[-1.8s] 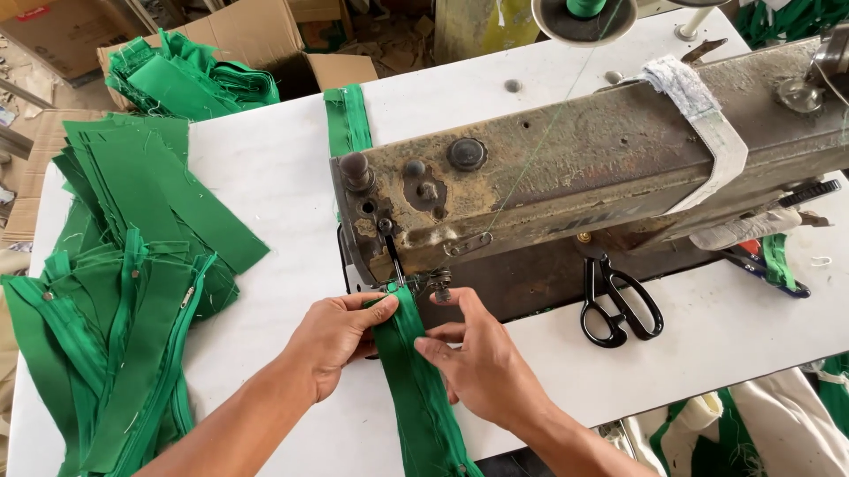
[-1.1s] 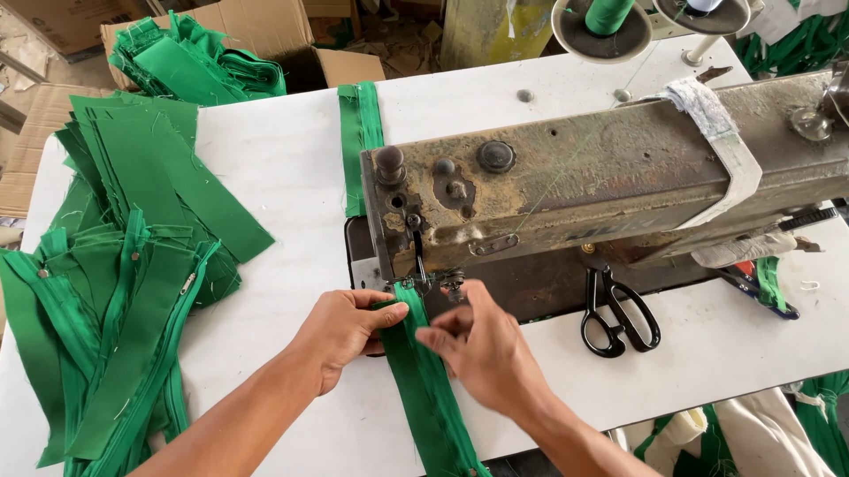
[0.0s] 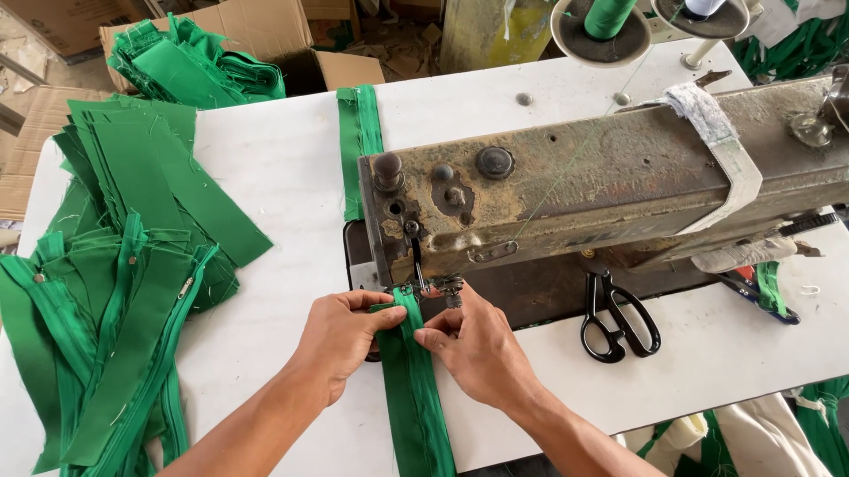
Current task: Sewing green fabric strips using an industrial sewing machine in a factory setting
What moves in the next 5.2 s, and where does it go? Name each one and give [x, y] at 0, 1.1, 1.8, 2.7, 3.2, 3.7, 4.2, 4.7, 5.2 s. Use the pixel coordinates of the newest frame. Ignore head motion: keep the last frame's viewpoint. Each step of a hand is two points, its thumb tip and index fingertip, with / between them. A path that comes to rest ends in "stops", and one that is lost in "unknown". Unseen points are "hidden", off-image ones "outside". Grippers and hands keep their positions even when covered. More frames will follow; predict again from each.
green fabric strip with zipper: [413, 390] [408, 355] [416, 401] [420, 392] [417, 389] stops
left hand: [405, 311]/[399, 306] [406, 313]/[399, 303] [384, 325]/[373, 306] [396, 357]/[398, 338] [396, 362]/[375, 315] [395, 360]/[377, 325] [389, 364]/[393, 323] [389, 363]/[387, 330] [394, 332]/[378, 333]
right hand: [419, 331]/[456, 328] [425, 345]/[406, 319] [437, 354]/[414, 335] [437, 346]/[419, 335] [440, 348]/[419, 333] [440, 346]/[418, 335] [440, 356]/[412, 336] [438, 354]/[411, 336] [439, 349]/[417, 340]

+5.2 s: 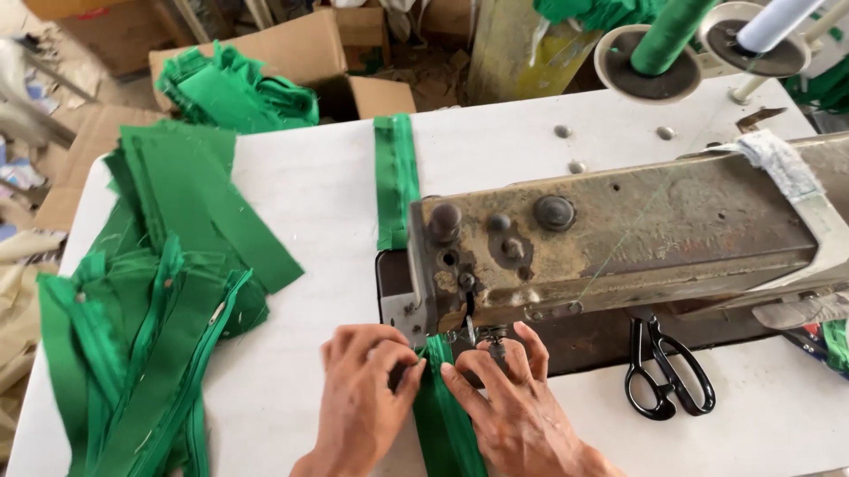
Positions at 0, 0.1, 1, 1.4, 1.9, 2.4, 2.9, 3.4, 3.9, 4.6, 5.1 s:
left hand: [426, 365]/[410, 365] [429, 368]/[416, 371] [421, 381]/[414, 355] [420, 385]/[406, 351] [424, 387]/[404, 349] [428, 391]/[412, 353] [432, 388]/[427, 365] [434, 392]/[426, 367] [431, 392]/[429, 366] [433, 389]/[428, 359] [431, 374]/[428, 343]
right hand: [473, 386]/[450, 375] [478, 387]/[450, 377] [471, 387]/[448, 373] [463, 393]/[450, 375] [458, 389]/[453, 391] [453, 392]/[452, 389] [456, 395]/[454, 391] [456, 397]/[450, 389] [456, 399]/[450, 391] [455, 393]/[457, 391] [457, 373]/[460, 379]

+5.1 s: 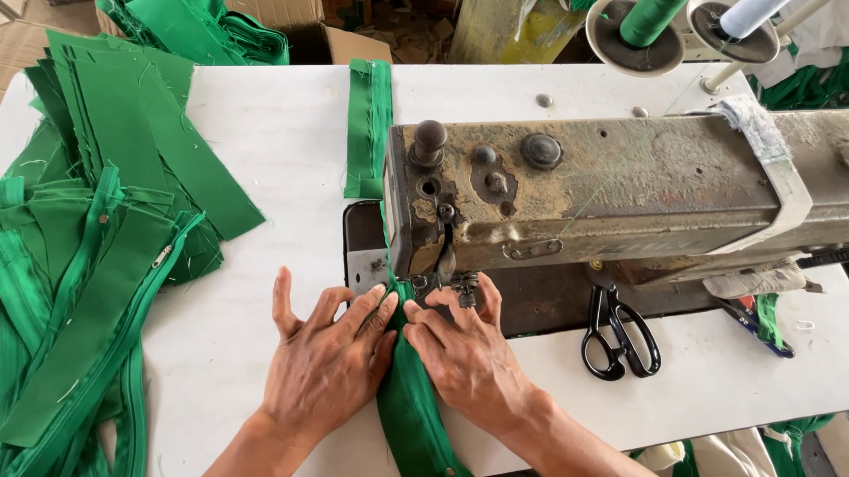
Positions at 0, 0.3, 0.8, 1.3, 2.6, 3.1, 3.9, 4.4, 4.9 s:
green fabric strip with zipper: [405, 364] [408, 361] [411, 371] [411, 378] [408, 384] [410, 387] [415, 374] [409, 359] [401, 358]
left hand: [393, 327]/[391, 296] [394, 315]/[392, 285] [413, 337]/[405, 299] [412, 346]/[406, 303] [410, 340]/[406, 297] [393, 328]/[404, 298] [405, 419]/[429, 407] [399, 454]/[421, 402] [399, 469]/[416, 384]
right hand: [419, 328]/[422, 335] [419, 320]/[420, 317] [567, 350]/[567, 331] [663, 324]/[700, 302] [691, 335]/[744, 299] [439, 411]/[430, 410] [453, 433]/[441, 429] [446, 432]/[433, 428] [440, 436]/[433, 431]

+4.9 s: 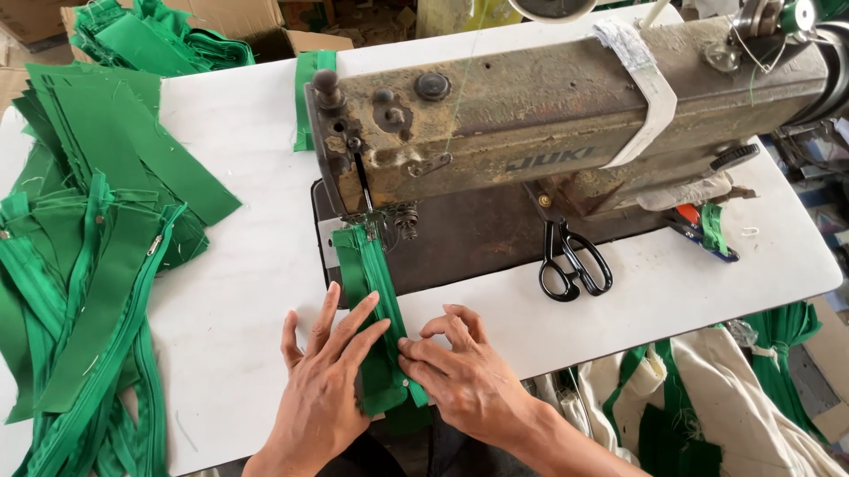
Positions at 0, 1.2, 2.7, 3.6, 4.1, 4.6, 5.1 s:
green fabric strip with zipper: [374, 305] [366, 298] [355, 240] [349, 244] [351, 239] [343, 221] [336, 212]
left hand: [389, 405]/[390, 326] [352, 348]/[374, 301] [370, 291]/[360, 230] [380, 318]/[377, 292] [379, 322]/[377, 292] [372, 302]/[368, 274] [371, 292]/[362, 260]
right hand: [412, 363]/[406, 360] [404, 367]/[398, 371] [400, 289]/[386, 290] [396, 313]/[386, 309] [395, 314]/[387, 309] [397, 298]/[384, 292] [388, 289]/[385, 286]

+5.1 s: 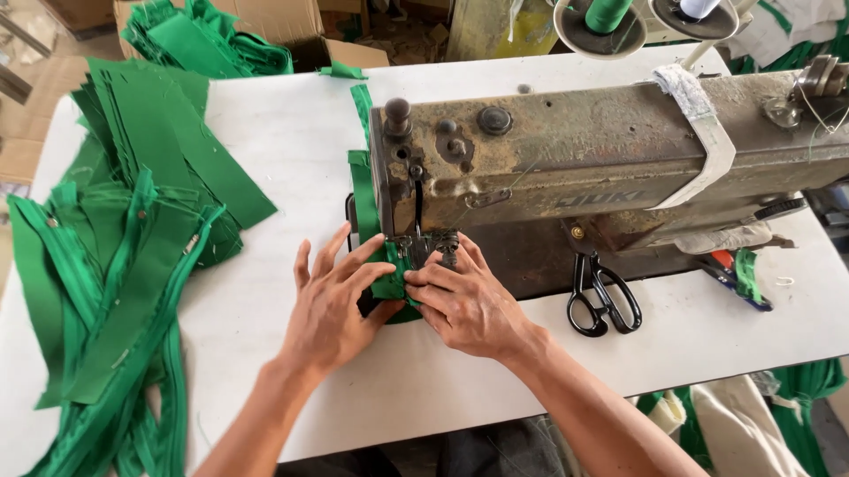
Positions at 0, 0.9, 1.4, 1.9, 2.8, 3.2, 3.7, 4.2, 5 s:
left hand: [396, 303]/[390, 271] [425, 269]/[378, 269] [406, 287]/[372, 270] [407, 297]/[375, 283] [406, 302]/[410, 286] [408, 299]/[409, 286] [405, 306]/[408, 291] [395, 308]/[404, 306] [405, 302]/[412, 298]
right hand: [415, 302]/[412, 299] [425, 270]/[466, 285] [425, 277]/[415, 268] [415, 295]/[416, 275] [414, 309]/[421, 285] [425, 287]/[431, 290] [423, 291]/[428, 300] [412, 287]/[428, 305] [422, 314]/[420, 316]

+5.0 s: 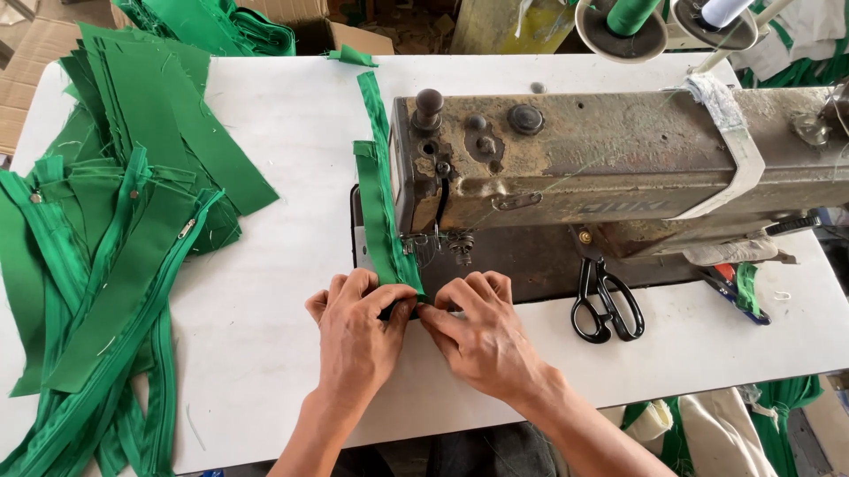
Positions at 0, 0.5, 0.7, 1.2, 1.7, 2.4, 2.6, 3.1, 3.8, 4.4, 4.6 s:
left hand: [407, 301]/[415, 296] [406, 300]/[414, 307] [403, 302]/[417, 302] [408, 313]/[410, 305] [410, 304]/[408, 306] [406, 302]/[405, 304] [407, 297]/[406, 302] [404, 294]/[404, 301] [399, 297]/[406, 290] [376, 300]/[387, 267] [377, 300]/[382, 258]
right hand: [426, 315]/[424, 317] [421, 317]/[435, 311] [428, 299]/[424, 309] [426, 291]/[419, 294] [428, 293]/[422, 298] [422, 295]/[420, 299] [424, 297]/[421, 297] [436, 307]/[435, 294] [425, 328]/[425, 300] [417, 340]/[423, 297] [419, 339]/[422, 294]

